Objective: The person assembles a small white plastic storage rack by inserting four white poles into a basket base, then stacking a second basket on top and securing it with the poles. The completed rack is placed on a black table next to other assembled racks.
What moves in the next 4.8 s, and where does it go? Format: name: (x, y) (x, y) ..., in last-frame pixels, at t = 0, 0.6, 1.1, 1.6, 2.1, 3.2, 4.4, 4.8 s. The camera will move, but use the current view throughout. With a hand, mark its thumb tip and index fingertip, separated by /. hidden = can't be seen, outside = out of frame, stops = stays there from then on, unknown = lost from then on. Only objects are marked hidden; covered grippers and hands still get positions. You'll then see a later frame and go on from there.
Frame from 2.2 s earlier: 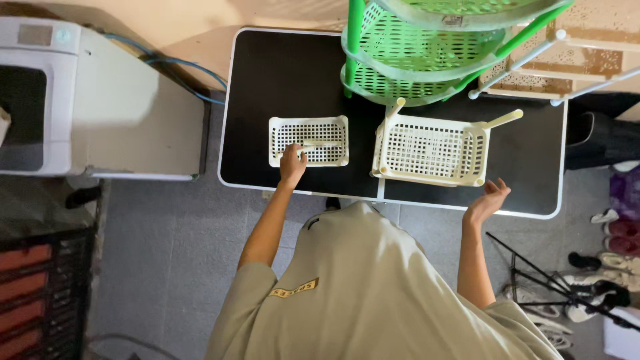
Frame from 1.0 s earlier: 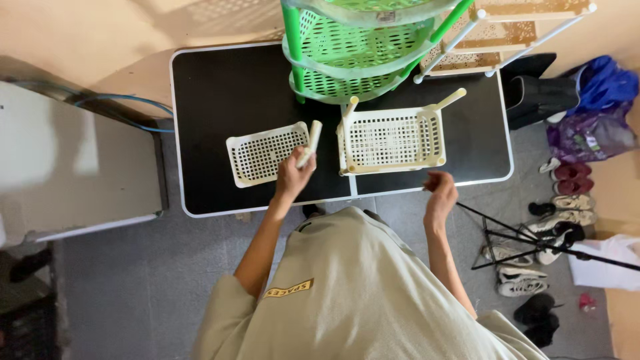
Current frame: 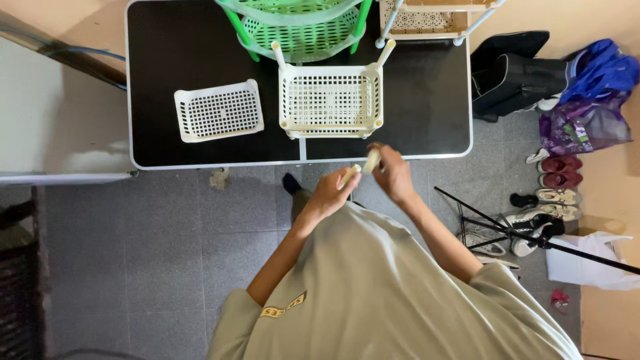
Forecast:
white plastic pole: (348, 177) (272, 142) (273, 94) (277, 104) (281, 105) (267, 106) (280, 113) (273, 110)
yellowish white plastic pole: (372, 160) (387, 109) (385, 113) (391, 110) (392, 108) (393, 107) (384, 110) (383, 115)
left hand: (356, 174)/(351, 182) (268, 134)/(278, 135) (277, 94)/(281, 91) (283, 104)/(283, 99) (286, 107)/(288, 102) (267, 117)/(262, 105) (277, 111)/(277, 112) (269, 81)/(271, 86)
right hand: (373, 160)/(371, 147) (378, 116)/(378, 111) (376, 117)/(378, 112) (379, 117)/(381, 112) (378, 116)/(380, 111) (379, 115)/(381, 111) (374, 117)/(377, 113) (371, 122)/(387, 103)

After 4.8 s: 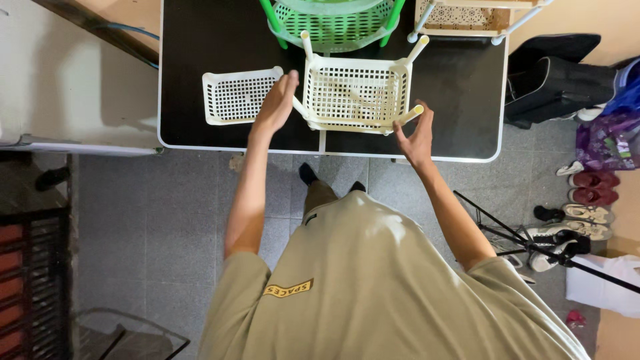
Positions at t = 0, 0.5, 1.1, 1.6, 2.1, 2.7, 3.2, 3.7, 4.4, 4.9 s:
white tiered plastic rack: (357, 94) (354, 97) (378, 83) (412, 85) (403, 88) (417, 88) (419, 91) (415, 95) (420, 89) (434, 90)
white plastic pole: (298, 105) (294, 99) (320, 100) (402, 68) (414, 27) (387, 93) (393, 113) (395, 107) (430, 137) (436, 131)
yellowish white plastic pole: (409, 116) (409, 112) (495, 74) (548, 85) (548, 68) (571, 76) (579, 71) (568, 74) (599, 89) (635, 92)
left hand: (296, 75)/(297, 80) (286, 101)/(302, 88) (313, 131)/(325, 133) (346, 122)/(357, 122) (344, 136)/(356, 134) (354, 143)/(363, 136) (355, 145)/(366, 128) (363, 143)/(366, 136) (376, 157)/(374, 142) (371, 162)/(376, 143)
right hand: (395, 123)/(414, 104) (387, 117)/(387, 115) (442, 96)/(435, 93) (444, 91)/(441, 92) (408, 60)/(420, 48) (370, 118)/(368, 109) (365, 130)/(374, 121) (367, 127)/(379, 121) (388, 152)/(397, 152) (418, 126)/(428, 156)

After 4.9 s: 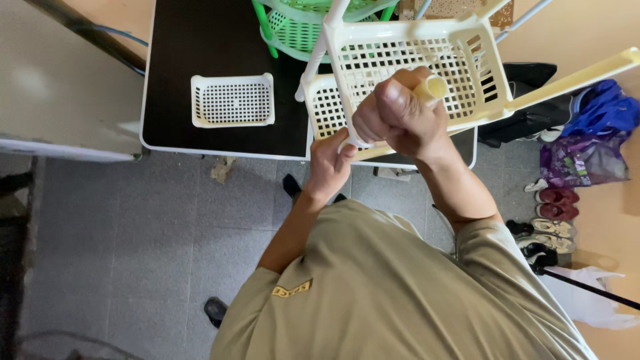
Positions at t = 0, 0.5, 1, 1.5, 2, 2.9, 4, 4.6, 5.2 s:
white perforated plastic basket: (233, 100) (233, 100) (233, 100) (233, 100) (233, 100) (233, 100) (233, 100) (208, 96) (377, 72)
white tiered plastic rack: (410, 85) (413, 93) (403, 87) (364, 80) (368, 95) (338, 98) (359, 118) stops
white plastic pole: (412, 100) (403, 111) (305, 108) (213, 10) (219, 33) (221, 127) (318, 143) (318, 143) hidden
yellowish white plastic pole: (574, 82) (572, 88) (575, 92) (503, 33) (401, 72) (422, 121) (409, 129) stops
left hand: (355, 149)/(358, 137) (355, 150)/(361, 135) (311, 131)/(319, 139) (233, 82)/(263, 81) outside/(471, 4) (473, 130)/(450, 137) (202, 108)/(170, 105) (183, 129)/(181, 131) (305, 89)/(306, 96)
right hand: (397, 90)/(406, 129) (384, 86)/(381, 129) (431, 190)/(458, 128) (448, 136)/(430, 140) (397, 158)/(395, 148) (401, 157)/(403, 144) (390, 139)/(395, 136) (444, 184)/(441, 175) (459, 89)/(433, 93)

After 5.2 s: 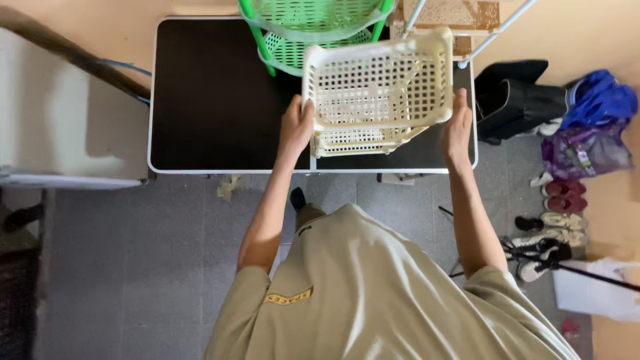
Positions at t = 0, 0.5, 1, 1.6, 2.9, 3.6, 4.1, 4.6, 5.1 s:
white perforated plastic basket: (378, 82) (372, 93) (370, 92) (377, 77) (401, 59) (443, 33) (428, 23) (419, 55) (411, 65)
white tiered plastic rack: (362, 128) (362, 128) (363, 127) (365, 141) (378, 132) (386, 135) (381, 113) (396, 134) (389, 134)
white plastic pole: hidden hidden hidden hidden (330, 126) (467, 100) (480, 67) hidden hidden
yellowish white plastic pole: (415, 132) hidden hidden hidden (461, 92) hidden hidden hidden hidden
left hand: (310, 103)/(311, 110) (314, 108)/(312, 115) (304, 116)/(314, 108) (278, 111)/(299, 110) (306, 86)/(322, 87) (379, 119)/(375, 123) (424, 134)/(418, 128) (296, 48)/(333, 77) (309, 66)/(332, 96)
right hand: (461, 94)/(435, 99) (435, 103)/(417, 106) (436, 110)/(412, 105) (480, 99)/(437, 103) (487, 53)/(454, 61) (501, 69)/(487, 56) (424, 97)/(421, 77) (480, 97)/(463, 99) (500, 63)/(462, 87)

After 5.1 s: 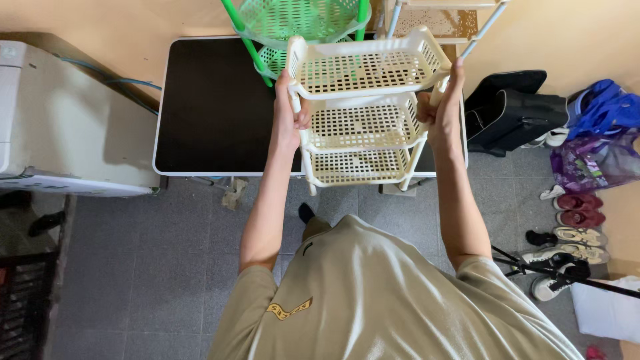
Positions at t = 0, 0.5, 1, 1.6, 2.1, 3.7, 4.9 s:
white perforated plastic basket: (368, 68) (367, 75) (389, 164) (413, 194) (416, 181) hidden (339, 90)
white tiered plastic rack: (362, 136) (359, 141) (390, 86) (409, 91) (386, 63) (409, 79) (343, 128)
white plastic pole: hidden hidden hidden (435, 167) (452, 148) outside hidden
yellowish white plastic pole: hidden hidden hidden hidden (305, 141) outside hidden
left hand: (282, 73)/(305, 101) (287, 84)/(300, 95) (274, 131)/(301, 111) (326, 207)/(333, 155) (282, 219)/(294, 165) (324, 3)/(331, 15) (274, 146)/(270, 133)
right hand: (458, 66)/(428, 91) (456, 87)/(428, 102) (457, 220)/(456, 172) (489, 225)/(467, 187) (513, 209)/(505, 144) outside (395, 161)/(403, 134)

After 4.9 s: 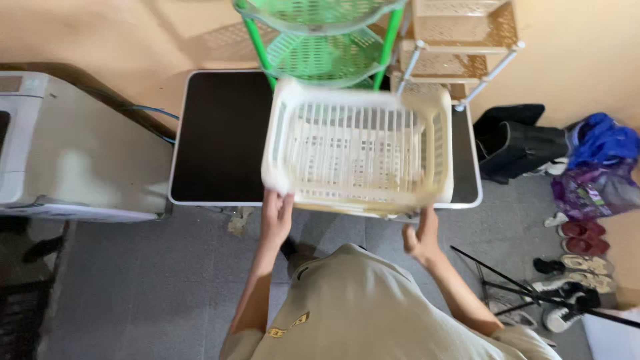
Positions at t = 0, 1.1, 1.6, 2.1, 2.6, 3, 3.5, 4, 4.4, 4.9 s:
white perforated plastic basket: (358, 148) (201, 56) (205, 38) stops
white tiered plastic rack: (356, 175) (229, 104) (231, 88) (229, 82) stops
left hand: (290, 192)/(287, 179) (188, 94)/(180, 90) (196, 79)/(189, 76) (192, 92)/(175, 78) (269, 179)/(269, 172) (323, 194)/(323, 187) (343, 200)/(342, 193) (346, 203)/(347, 196) (348, 202)/(349, 195) (345, 198)/(345, 191)
right hand: (408, 211)/(416, 186) (254, 93)/(261, 95) (247, 67)/(256, 69) (246, 106)/(255, 96) (343, 178)/(348, 169) (405, 192)/(413, 178) (396, 200)/(400, 186) (411, 202)/(415, 187) (408, 210)/(411, 198) (405, 203)/(406, 192)

